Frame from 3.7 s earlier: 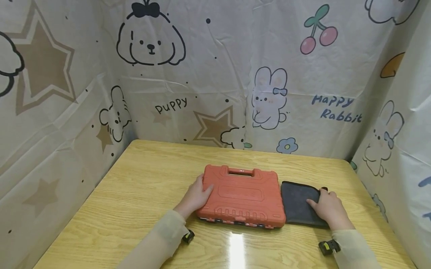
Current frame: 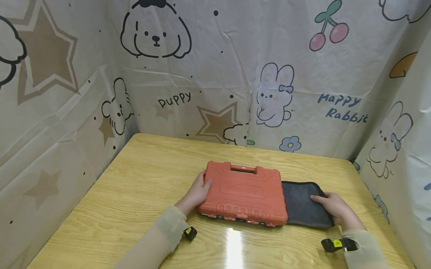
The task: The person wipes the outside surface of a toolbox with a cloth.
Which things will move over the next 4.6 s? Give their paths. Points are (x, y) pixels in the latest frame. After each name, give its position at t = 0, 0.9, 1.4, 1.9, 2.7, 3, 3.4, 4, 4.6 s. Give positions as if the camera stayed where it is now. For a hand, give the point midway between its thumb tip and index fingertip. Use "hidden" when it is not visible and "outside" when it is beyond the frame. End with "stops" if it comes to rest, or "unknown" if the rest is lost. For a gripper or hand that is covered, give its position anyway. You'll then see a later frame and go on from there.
dark gray cloth with black trim: (306, 204) (307, 201) (308, 193) (308, 175) (287, 164) (276, 162) (268, 163) (266, 167) (265, 168)
right hand: (307, 192) (307, 187) (308, 178) (307, 162) (286, 155) (274, 160) (267, 167) (263, 168) (261, 169)

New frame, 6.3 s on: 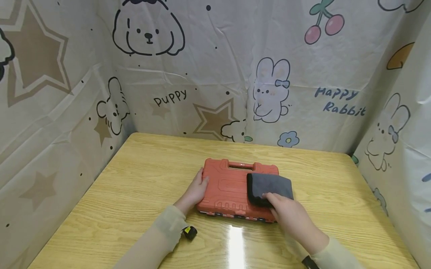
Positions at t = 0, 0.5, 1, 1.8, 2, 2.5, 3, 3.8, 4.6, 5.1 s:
dark gray cloth with black trim: (269, 189) (270, 193) (269, 192) (267, 175) (266, 169) (263, 162) (260, 163) (265, 177) (264, 193) (264, 196)
right hand: (260, 200) (259, 205) (257, 203) (255, 184) (255, 178) (254, 166) (253, 165) (253, 185) (251, 202) (251, 206)

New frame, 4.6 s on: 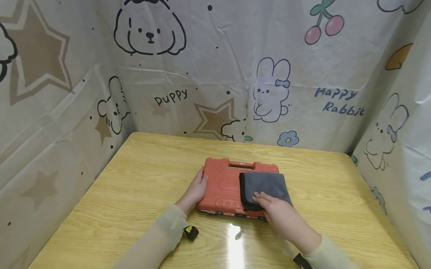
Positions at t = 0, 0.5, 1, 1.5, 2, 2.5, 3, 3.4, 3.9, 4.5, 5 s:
dark gray cloth with black trim: (264, 191) (264, 194) (262, 198) (260, 201) (259, 197) (255, 177) (252, 172) (249, 183) (248, 197) (246, 201) (244, 188)
right hand: (251, 200) (251, 205) (251, 208) (249, 214) (248, 207) (246, 184) (240, 180) (237, 193) (238, 210) (238, 213) (235, 200)

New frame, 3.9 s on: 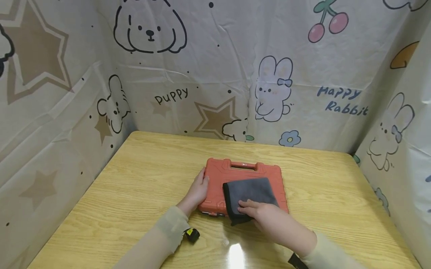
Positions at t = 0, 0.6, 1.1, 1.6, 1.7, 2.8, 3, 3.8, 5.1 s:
dark gray cloth with black trim: (249, 197) (247, 202) (245, 189) (243, 178) (242, 175) (238, 170) (237, 176) (237, 195) (234, 185)
right hand: (238, 211) (239, 214) (236, 200) (233, 186) (232, 183) (227, 177) (226, 185) (228, 207) (224, 193)

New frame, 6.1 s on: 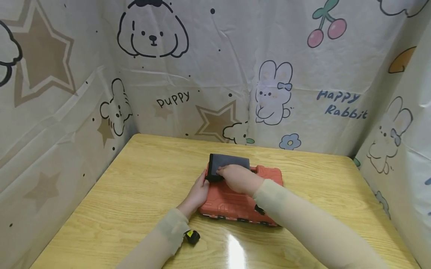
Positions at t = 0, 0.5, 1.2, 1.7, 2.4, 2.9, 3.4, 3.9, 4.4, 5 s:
dark gray cloth with black trim: (228, 167) (227, 168) (228, 185) (227, 197) (225, 201) (222, 200) (223, 180) (229, 160) (228, 143) (217, 153)
right hand: (216, 174) (214, 176) (215, 195) (213, 209) (212, 214) (215, 210) (227, 178) (234, 156) (229, 138) (216, 146)

